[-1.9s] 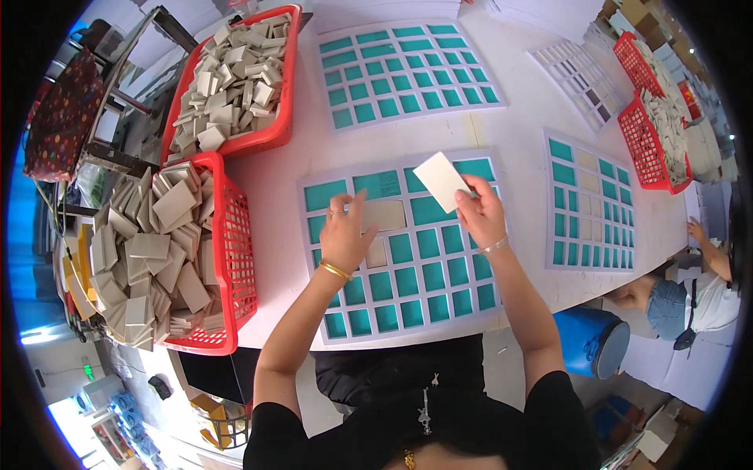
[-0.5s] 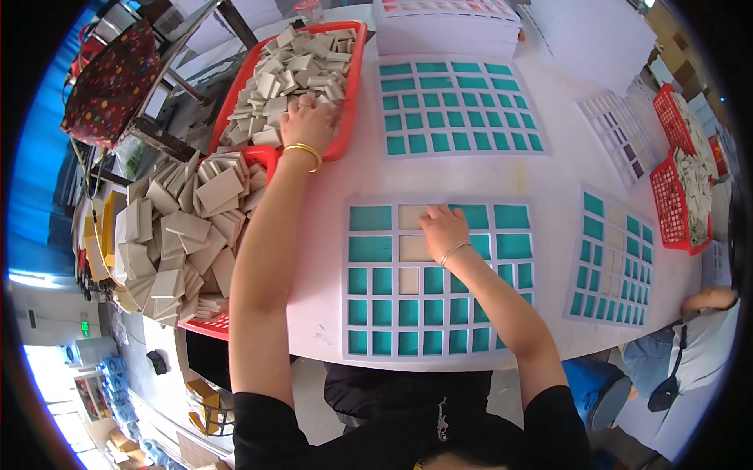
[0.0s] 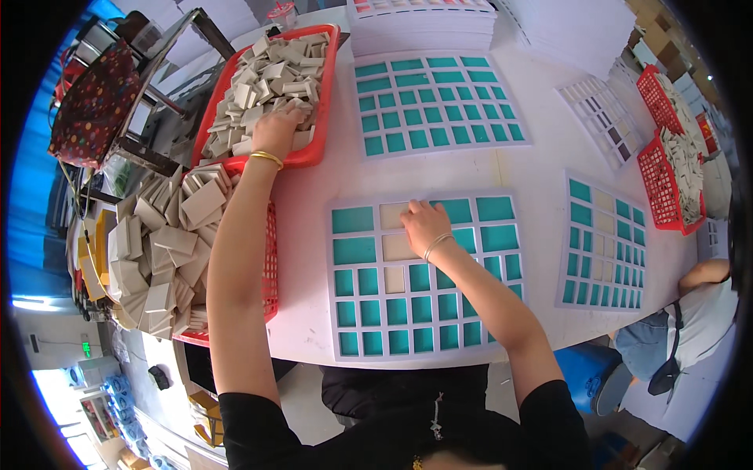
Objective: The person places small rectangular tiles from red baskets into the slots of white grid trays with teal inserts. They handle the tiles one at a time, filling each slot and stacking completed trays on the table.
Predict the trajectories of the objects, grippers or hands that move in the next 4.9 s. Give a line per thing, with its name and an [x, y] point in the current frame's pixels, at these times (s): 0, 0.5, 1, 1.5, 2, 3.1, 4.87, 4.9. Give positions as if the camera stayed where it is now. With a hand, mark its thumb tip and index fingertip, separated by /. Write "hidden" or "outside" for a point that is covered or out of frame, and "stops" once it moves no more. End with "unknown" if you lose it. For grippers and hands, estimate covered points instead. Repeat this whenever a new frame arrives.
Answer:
bunch of small beige tiles: hidden [255, 131] [368, 235] [388, 273] [396, 290] [385, 299] [352, 305] [344, 308]
left hand: [294, 123]/[298, 113] [262, 121]/[263, 120] [347, 228]/[364, 223] [376, 258]/[377, 254] [383, 282]/[383, 274] [389, 295]/[382, 285] [362, 296]/[357, 296] [355, 299]/[351, 299]
right hand: [414, 230]/[408, 223] [415, 230]/[406, 216] [384, 224]/[387, 211] [393, 278]/[390, 258] [416, 285]/[413, 275] [429, 267]/[424, 261] [409, 306]/[409, 297] [413, 301]/[413, 292]

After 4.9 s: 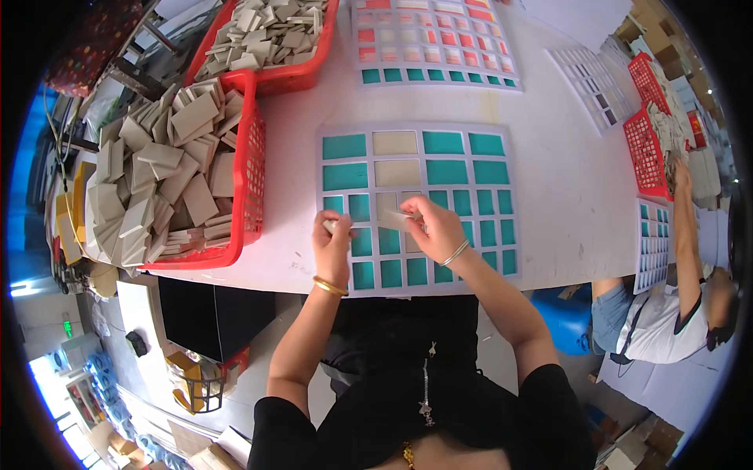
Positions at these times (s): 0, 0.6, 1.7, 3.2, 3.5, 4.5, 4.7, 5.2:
white grid tray with teal inserts: [418, 207] [418, 207] [418, 207] [598, 212] [602, 217] stops
white grid tray with teal inserts: hidden hidden hidden outside outside [433, 180] [430, 178] [439, 189]
white grid tray with pink inserts: [429, 29] [429, 29] [429, 29] [429, 29] [429, 29] [417, 171] [412, 172] [419, 187]
white grid tray with teal inserts: [434, 51] [434, 51] [434, 51] [434, 51] [434, 51] [419, 193] [414, 192] [423, 206]
bunch of small beige tiles: [334, 227] [309, 271] [311, 269] [365, 133] [349, 107] [323, 278] [321, 274] [314, 265]
small beige tile: [395, 219] [388, 239] [386, 240] hidden hidden hidden hidden hidden
left hand: [346, 218]/[342, 217] [320, 269]/[309, 258] [325, 267]/[312, 249] [379, 130]/[358, 113] [361, 107]/[339, 90] [333, 283]/[319, 260] [316, 249]/[293, 227] [325, 271]/[312, 243]
right hand: [408, 220]/[407, 209] [390, 237]/[391, 229] [414, 252]/[404, 250] [590, 178]/[606, 167] [518, 117]/[533, 103] [524, 272]/[535, 253] [527, 268]/[541, 249] [540, 270]/[555, 247]

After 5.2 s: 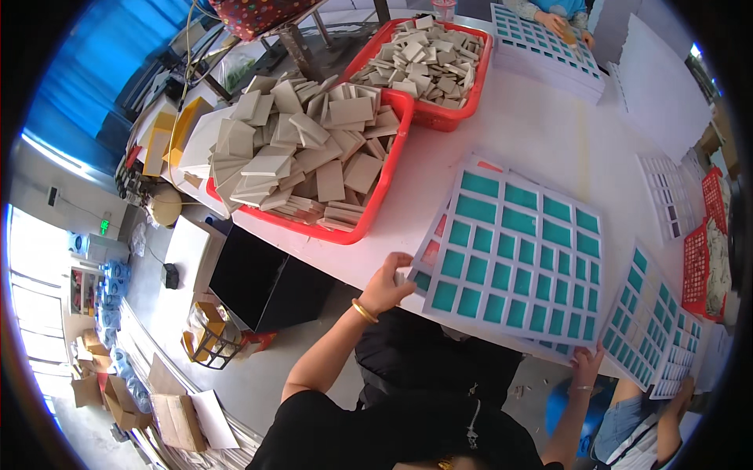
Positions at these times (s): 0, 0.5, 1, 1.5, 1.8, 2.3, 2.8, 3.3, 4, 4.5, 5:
white grid tray with teal inserts: [521, 255] [514, 268] [507, 269] [512, 266] [512, 266] [512, 266] [512, 266] [512, 266] [503, 269] [504, 279] [502, 270]
large beige tile: hidden hidden hidden [435, 231] [512, 277] [517, 249] [557, 216] [514, 207] [510, 211] stops
large beige tile: hidden hidden hidden [427, 231] [497, 277] [516, 257] [513, 235] [514, 234] [509, 234] stops
left hand: [411, 286]/[408, 260] [293, 174]/[272, 157] [265, 170]/[258, 158] [411, 224]/[408, 208] [474, 268]/[472, 258] [491, 253]/[494, 239] [492, 233]/[492, 225] [488, 247]/[492, 239] [492, 256]/[501, 254] [493, 248]/[501, 238] [435, 164]/[440, 158]
right hand: [579, 352]/[597, 336] [587, 352]/[610, 330] [576, 336]/[588, 315] [522, 293]/[537, 263] [505, 289]/[510, 275] [521, 257]/[522, 256] [567, 217]/[565, 218] [522, 207]/[521, 202] [566, 207]/[571, 194] [588, 240]/[596, 222] [578, 239]/[584, 220]

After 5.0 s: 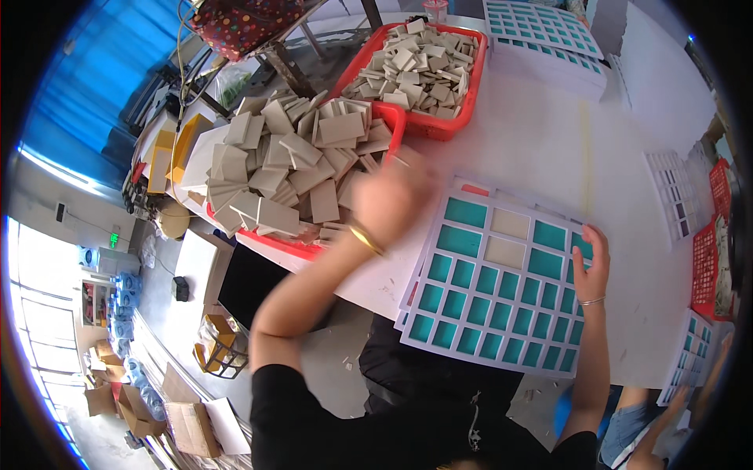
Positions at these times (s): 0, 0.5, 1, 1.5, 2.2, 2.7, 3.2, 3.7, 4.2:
bunch of small beige tiles: hidden hidden hidden hidden hidden [383, 327] [436, 301] hidden hidden
large beige tile: [300, 148] [305, 135] [310, 172] [260, 215] hidden hidden hidden hidden hidden
small beige tile: hidden hidden hidden hidden hidden hidden [441, 303] [487, 274] [487, 280]
left hand: [424, 182]/[430, 176] [304, 138]/[296, 133] [300, 185]/[299, 181] [271, 220]/[269, 220] [253, 296]/[253, 299] [372, 300]/[377, 301] [435, 276]/[438, 288] [485, 267]/[484, 263] [471, 275]/[482, 274]
right hand: [580, 249]/[586, 229] [502, 226]/[505, 203] [329, 186]/[329, 183] [295, 214]/[292, 221] [378, 230]/[372, 197] [385, 339]/[385, 318] [526, 290]/[527, 280] [510, 288]/[509, 276] [510, 294]/[513, 288]

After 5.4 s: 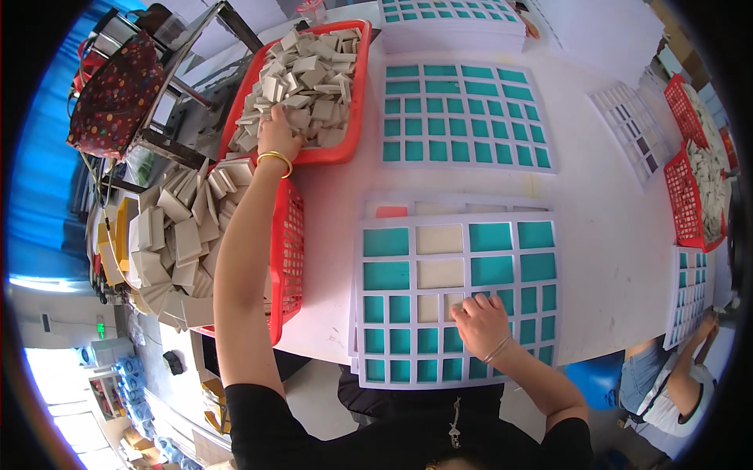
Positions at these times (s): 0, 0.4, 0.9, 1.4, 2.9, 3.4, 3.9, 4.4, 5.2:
white grid tray with teal inserts: [459, 301] [459, 301] [459, 301] [459, 301] [459, 301] [459, 301] [525, 290] [602, 282] [689, 304]
white grid tray with pink inserts: [453, 286] [453, 286] [453, 286] [453, 286] [453, 286] [453, 286] [453, 286] [453, 286] [453, 268]
small beige tile: hidden hidden [436, 327] [419, 332] [427, 333] [427, 333] [427, 333] [427, 333] hidden
left hand: [301, 137]/[279, 107] [339, 122]/[334, 115] [435, 303]/[442, 298] [420, 328]/[418, 318] [359, 341]/[360, 333] [362, 340]/[356, 323] [424, 352]/[418, 331] [360, 323]/[355, 311] [222, 280]/[209, 267]
right hand: [463, 319]/[459, 313] [459, 315]/[456, 302] [439, 342]/[441, 307] [460, 335]/[463, 321] [465, 347]/[463, 344] [540, 311]/[566, 293] [611, 313]/[609, 309] [654, 303]/[667, 294] [558, 272]/[568, 250]

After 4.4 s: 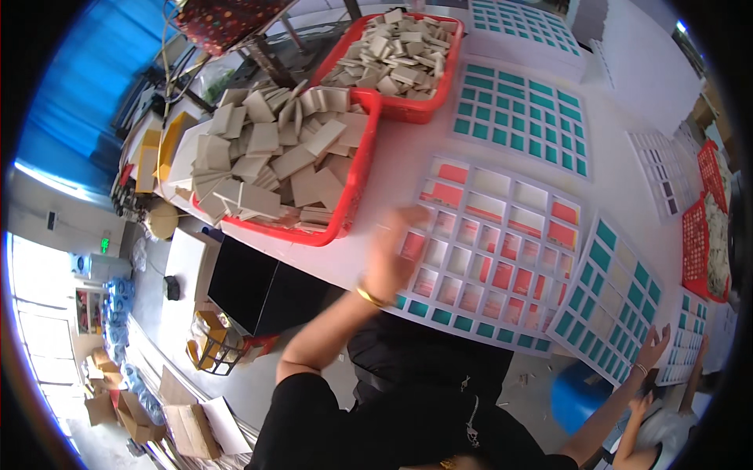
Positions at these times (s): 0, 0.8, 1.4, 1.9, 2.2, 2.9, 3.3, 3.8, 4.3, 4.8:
white grid tray with teal inserts: [611, 301] [685, 338] stops
large beige tile: hidden [304, 185] [330, 166] [340, 160] [436, 142] [545, 203] [511, 185] [485, 183] [481, 185] [480, 188]
large beige tile: hidden [301, 188] [320, 172] [322, 172] [310, 148] [481, 205] stops
left hand: [421, 237]/[424, 218] [290, 178]/[285, 160] [323, 179]/[319, 166] [327, 178]/[317, 174] [300, 168]/[289, 169] [462, 197]/[461, 183] [462, 199]/[469, 189] [458, 224]/[472, 222] [461, 141]/[470, 141] [401, 82]/[410, 66]
right hand: [654, 328]/[667, 324] [581, 258]/[592, 240] [343, 170]/[334, 153] [355, 158]/[356, 151] [456, 158]/[468, 140] [553, 219]/[565, 205] [523, 191]/[529, 180] [495, 186]/[498, 176] [487, 198]/[481, 194] [480, 202]/[477, 194]

